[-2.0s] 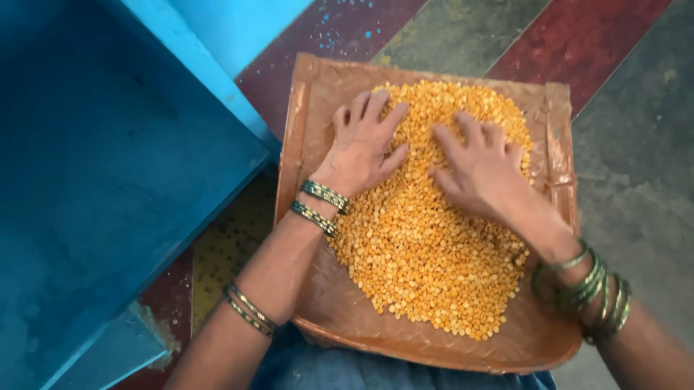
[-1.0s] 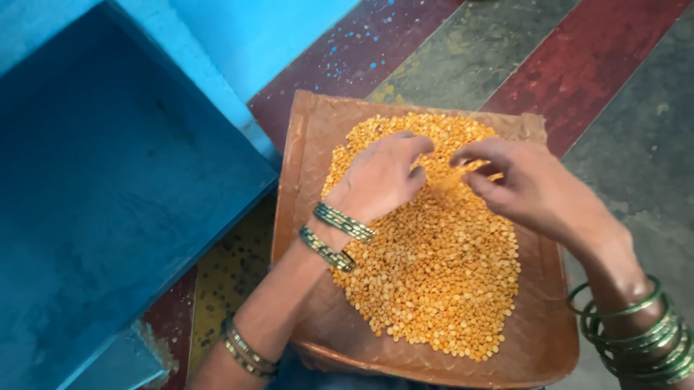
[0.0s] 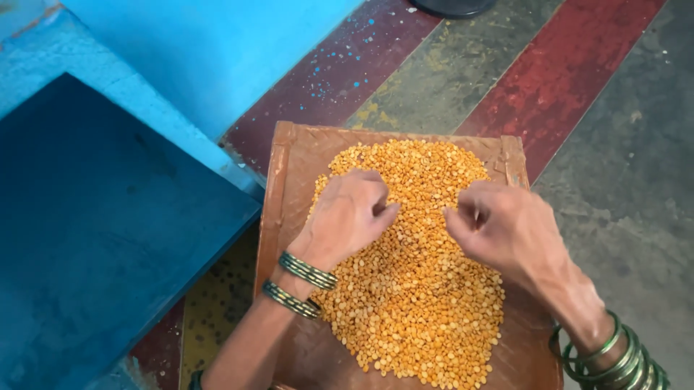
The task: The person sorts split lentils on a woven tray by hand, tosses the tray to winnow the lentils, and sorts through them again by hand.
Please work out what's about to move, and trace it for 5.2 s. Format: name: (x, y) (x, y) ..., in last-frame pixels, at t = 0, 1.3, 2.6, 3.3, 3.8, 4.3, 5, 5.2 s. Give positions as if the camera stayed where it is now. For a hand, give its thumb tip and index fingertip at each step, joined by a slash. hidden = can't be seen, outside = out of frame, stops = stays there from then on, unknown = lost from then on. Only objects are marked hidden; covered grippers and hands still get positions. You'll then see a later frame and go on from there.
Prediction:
brown woven winnowing tray: (403, 262) (403, 262) (430, 259) (417, 248) (435, 231) (412, 252) (427, 237) (426, 242)
pile of yellow split lentils: (412, 262) (418, 269) (429, 255) (420, 253) (429, 237) (411, 267) (407, 248) (409, 254)
left hand: (396, 211)/(375, 215) (376, 206)/(374, 151) (296, 217)/(300, 185) (294, 203)/(313, 201) (293, 207)/(308, 204) (294, 219)/(308, 217) (307, 196)/(323, 192) (317, 203)/(333, 200)
right hand: (454, 219)/(468, 223) (474, 227)/(477, 175) (562, 275)/(556, 257) (557, 254)/(551, 238) (579, 245)/(562, 230) (536, 269)/(510, 258) (549, 257)/(526, 253) (545, 254)/(525, 252)

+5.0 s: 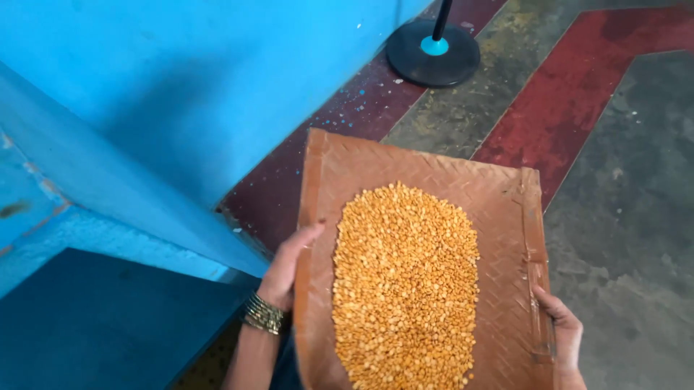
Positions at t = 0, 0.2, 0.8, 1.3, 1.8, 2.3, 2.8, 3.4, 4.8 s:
brown woven winnowing tray: (423, 276) (422, 281) (423, 245) (443, 236) (514, 139) (435, 216) (421, 248) (446, 212) (466, 183)
pile of yellow split lentils: (406, 288) (408, 294) (409, 258) (434, 248) (477, 172) (424, 238) (412, 266) (443, 221) (471, 207)
left hand: (312, 239)/(326, 235) (321, 245)/(335, 242) (328, 195)/(337, 190) (334, 199)/(340, 193) (317, 127)/(323, 122) (331, 171)/(336, 170) (329, 200)/(339, 199) (334, 177)/(345, 182) (332, 151)/(341, 141)
right hand: (539, 295)/(518, 292) (536, 293)/(517, 291) (527, 235)/(500, 229) (557, 250)/(536, 236) outside/(630, 155) (555, 213)/(539, 211) (527, 252)/(495, 250) (573, 207)/(550, 196) (624, 201)/(586, 186)

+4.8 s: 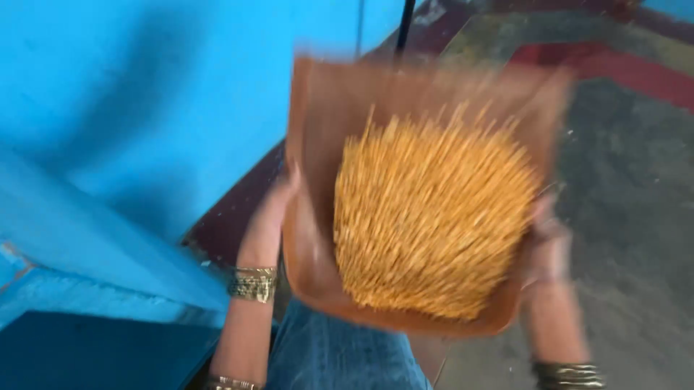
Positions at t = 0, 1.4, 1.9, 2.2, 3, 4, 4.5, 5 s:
brown woven winnowing tray: (421, 195) (423, 197) (453, 198) (417, 251) (411, 268) (424, 214) (402, 258) (411, 259)
pile of yellow split lentils: (432, 217) (442, 208) (456, 213) (419, 275) (418, 291) (434, 245) (415, 281) (418, 276)
left hand: (295, 172)/(305, 162) (299, 163)/(310, 154) (287, 152)/(292, 140) (311, 208)/(320, 205) (313, 218)/(324, 216) (286, 176)/(306, 173) (302, 207)/(319, 208) (298, 212)/(315, 212)
right hand: (562, 201)/(531, 190) (575, 203)/(530, 190) (592, 194)/(555, 199) (522, 244)/(492, 238) (510, 246)/(484, 246) (551, 192)/(530, 195) (505, 229)/(480, 230) (529, 229)/(494, 224)

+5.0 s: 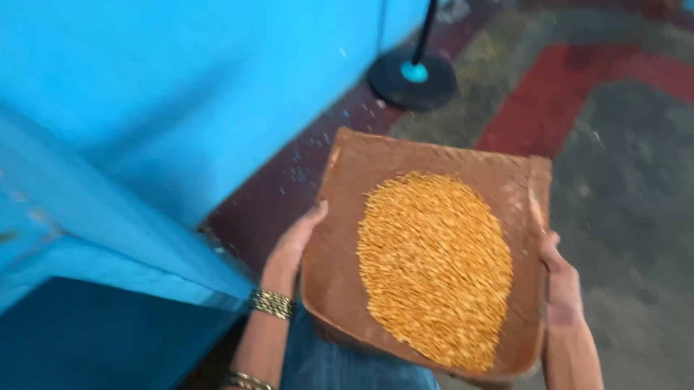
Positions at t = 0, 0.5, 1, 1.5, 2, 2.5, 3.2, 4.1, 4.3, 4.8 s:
brown woven winnowing tray: (428, 255) (422, 273) (434, 237) (493, 165) (418, 233) (414, 258) (425, 255) (389, 288) (383, 290) (390, 295)
pile of yellow split lentils: (434, 271) (418, 288) (447, 234) (482, 198) (422, 255) (428, 284) (436, 280) (409, 308) (400, 306) (389, 285)
left hand: (319, 203)/(334, 204) (331, 219)/(340, 210) (321, 209)/(333, 205) (305, 120)/(297, 109) (311, 188)/(325, 187) (316, 207)/(329, 209) (328, 200)/(341, 201) (283, 248)/(297, 241) (279, 264)/(290, 255) (295, 250)/(274, 231)
right hand: (549, 230)/(513, 224) (526, 279)/(489, 276) (554, 242)/(527, 230) (676, 167)/(622, 174) (527, 206)/(507, 205) (519, 226)/(486, 226) (529, 226)/(500, 228) (497, 260)/(463, 263) (488, 274)/(458, 280) (493, 285)/(476, 292)

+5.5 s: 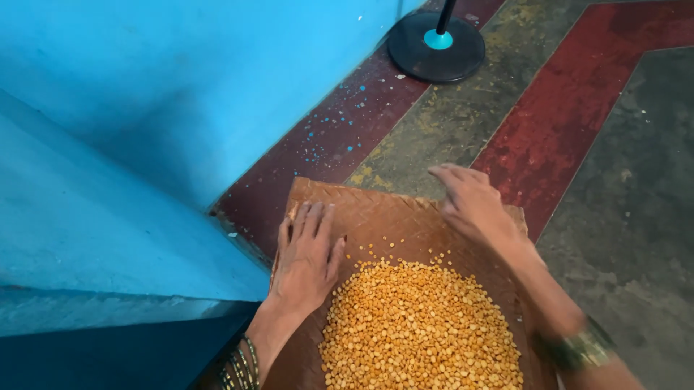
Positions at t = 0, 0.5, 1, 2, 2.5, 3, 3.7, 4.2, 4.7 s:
left hand: (341, 240)/(330, 205) (376, 185)/(376, 182) (383, 184)/(382, 185) (383, 190)/(381, 190) (377, 186)/(380, 188) (360, 170)/(360, 172) (353, 172)/(357, 174) (349, 187)/(351, 178) (362, 183)/(366, 172)
right hand: (452, 201)/(434, 172) (442, 214)/(418, 187) (422, 258)/(375, 237) (407, 262)/(365, 247) (412, 257)/(369, 240) (413, 245)/(372, 219) (394, 264)/(346, 254) (404, 255)/(367, 245) (411, 269)/(365, 255)

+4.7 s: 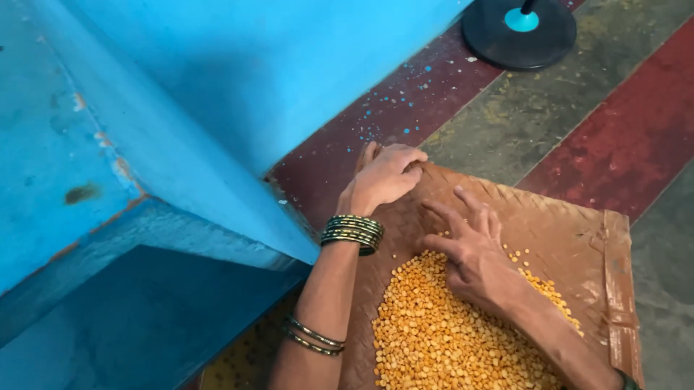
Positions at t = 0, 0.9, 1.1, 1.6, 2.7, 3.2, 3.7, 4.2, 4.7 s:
left hand: (417, 170)/(421, 159) (410, 171)/(413, 162) (409, 173)/(411, 166) (409, 169)/(413, 162) (385, 175)/(395, 159) (381, 172)/(394, 159) (379, 171)/(389, 151) (387, 179)/(388, 165) (405, 186)/(390, 165)
right hand: (463, 263)/(416, 243) (487, 232)/(445, 206) (471, 242)/(426, 226) (488, 232)/(449, 217) (501, 222)/(462, 188) (454, 238)/(409, 218) (447, 241)/(407, 202) (531, 219)/(504, 191) (517, 254)/(476, 223)

